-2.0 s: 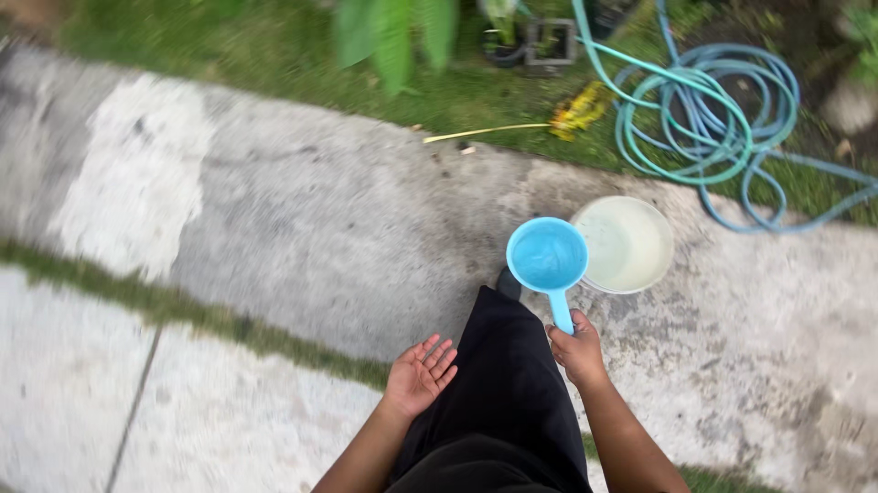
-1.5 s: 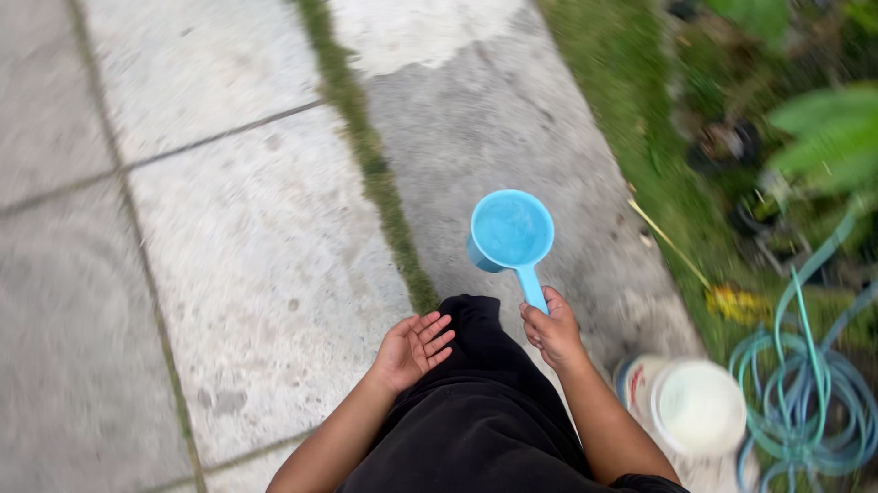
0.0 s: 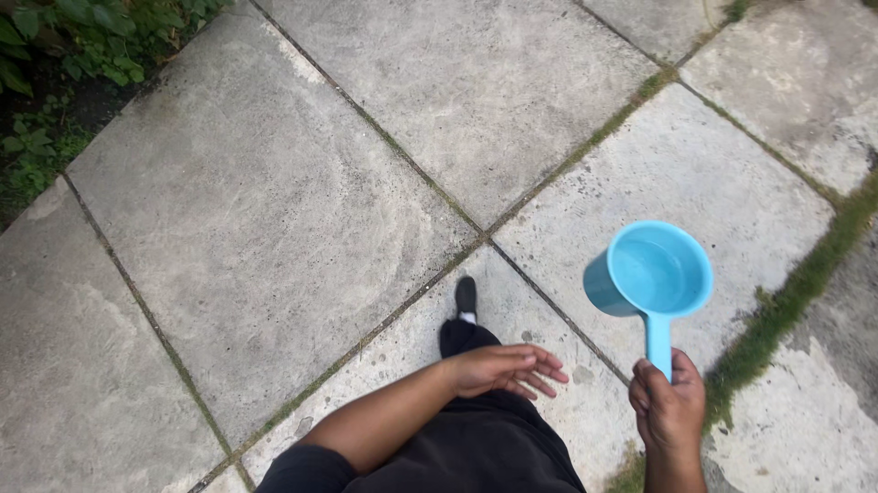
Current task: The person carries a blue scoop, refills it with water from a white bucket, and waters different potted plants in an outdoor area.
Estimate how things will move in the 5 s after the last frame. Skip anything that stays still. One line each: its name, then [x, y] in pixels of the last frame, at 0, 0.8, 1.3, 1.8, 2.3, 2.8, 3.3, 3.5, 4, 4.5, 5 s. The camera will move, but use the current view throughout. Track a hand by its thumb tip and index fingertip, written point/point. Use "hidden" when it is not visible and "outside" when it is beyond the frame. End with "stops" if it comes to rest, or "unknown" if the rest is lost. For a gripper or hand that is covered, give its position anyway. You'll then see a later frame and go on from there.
blue plastic scoop: [653, 277] [481, 15] outside outside outside outside outside outside outside outside outside
left hand: [534, 355]/[559, 368] [478, 33]/[504, 46] outside outside outside outside outside outside outside outside outside
right hand: [644, 364]/[651, 357] [502, 67]/[500, 61] outside outside outside outside outside outside outside outside outside

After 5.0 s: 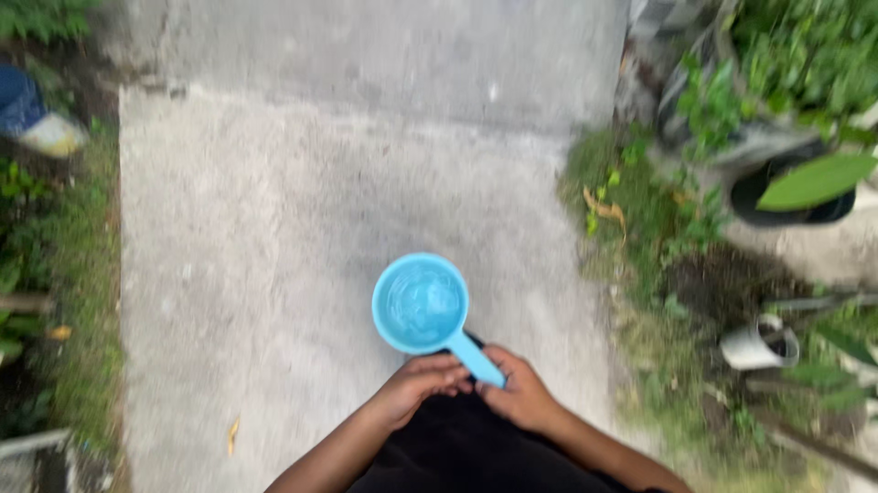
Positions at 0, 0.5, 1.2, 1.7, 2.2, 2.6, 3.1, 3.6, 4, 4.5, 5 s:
blue plastic scoop: [423, 307] [393, 68] outside outside outside outside outside outside outside outside outside
left hand: [454, 373]/[474, 361] [420, 110]/[435, 118] outside outside outside outside outside outside outside outside outside
right hand: [479, 384]/[470, 368] [448, 125]/[438, 115] outside outside outside outside outside outside outside outside outside

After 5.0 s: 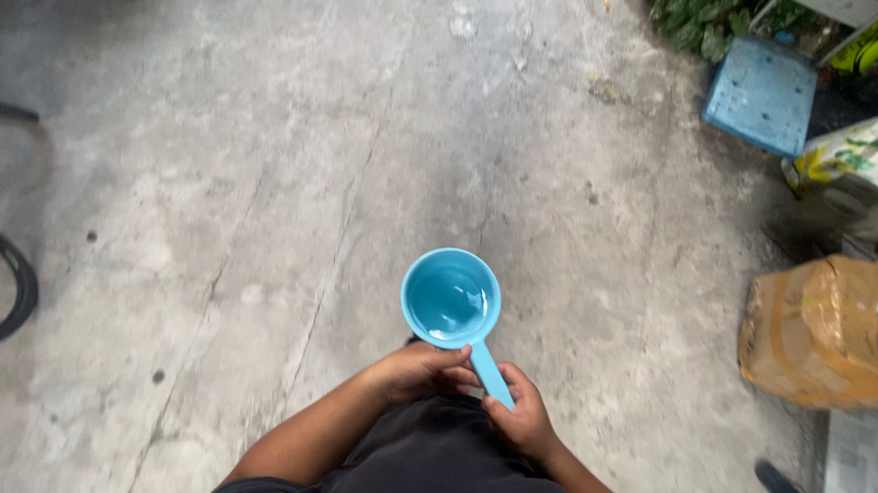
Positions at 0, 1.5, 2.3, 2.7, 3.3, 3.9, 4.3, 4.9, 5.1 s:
blue plastic scoop: [451, 303] outside outside outside outside outside outside outside outside
left hand: [464, 344]/[480, 359] outside outside outside outside outside outside outside outside
right hand: [485, 399]/[480, 378] outside outside outside outside outside outside outside outside

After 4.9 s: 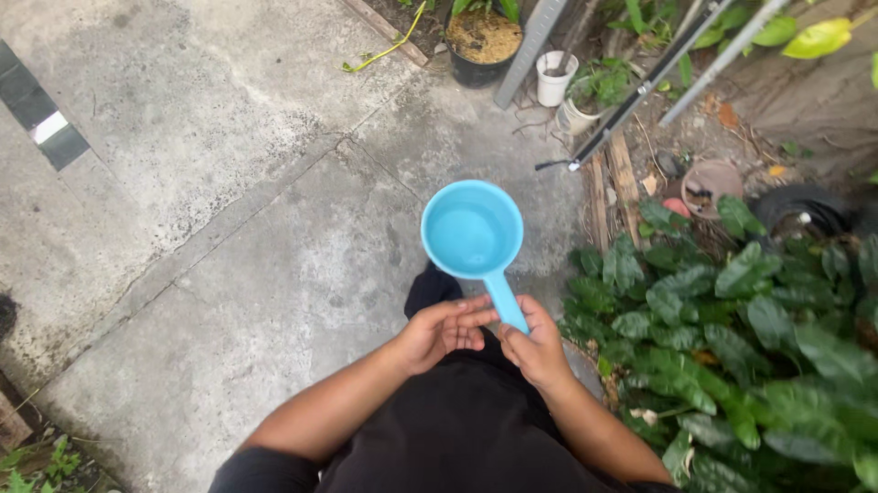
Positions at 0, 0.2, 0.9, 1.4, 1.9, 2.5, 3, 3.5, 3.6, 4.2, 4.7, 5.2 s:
blue plastic scoop: [472, 234] [495, 112] outside outside outside outside outside outside outside outside outside outside
left hand: [463, 303]/[495, 301] [488, 175]/[499, 177] outside outside outside outside outside outside outside outside outside outside
right hand: [504, 327]/[503, 309] [511, 196]/[511, 184] outside outside outside outside outside outside outside outside outside outside

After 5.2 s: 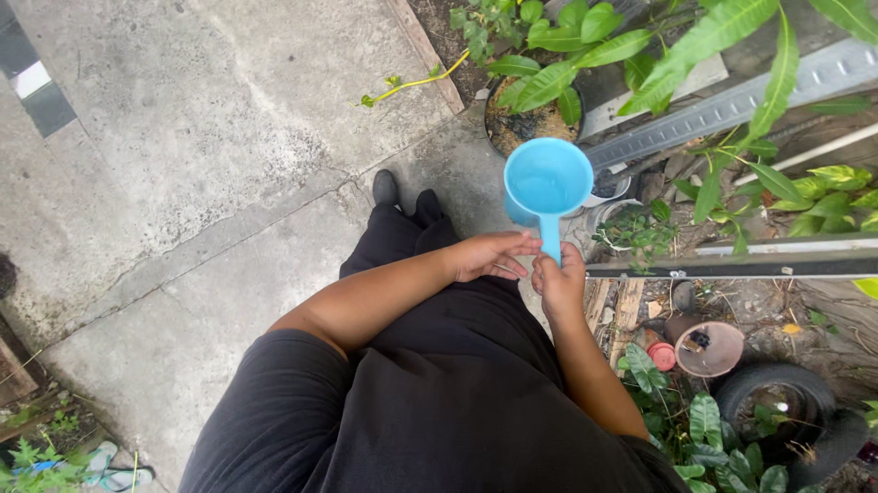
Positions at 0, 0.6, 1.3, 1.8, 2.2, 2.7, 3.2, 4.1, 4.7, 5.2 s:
blue plastic scoop: [546, 185] [453, 49] outside outside outside outside outside outside outside outside
left hand: [526, 234]/[540, 248] [414, 94]/[445, 110] outside outside outside outside outside outside outside outside
right hand: [541, 255]/[545, 247] [452, 118]/[455, 116] outside outside outside outside outside outside outside outside

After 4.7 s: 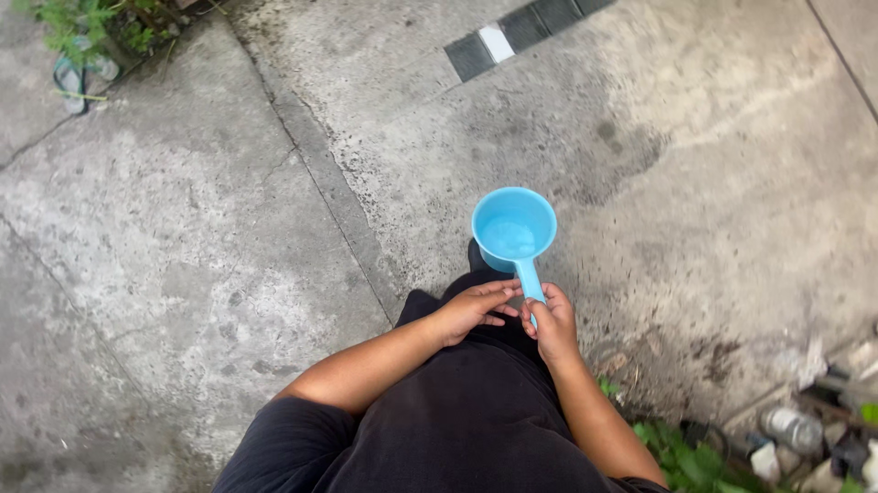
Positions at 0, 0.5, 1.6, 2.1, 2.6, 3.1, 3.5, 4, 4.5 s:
blue plastic scoop: [513, 230] [518, 47] outside outside outside outside outside outside outside
left hand: [507, 289]/[522, 284] [531, 100]/[538, 103] outside outside outside outside outside outside outside
right hand: [529, 299]/[526, 294] [545, 108]/[541, 105] outside outside outside outside outside outside outside

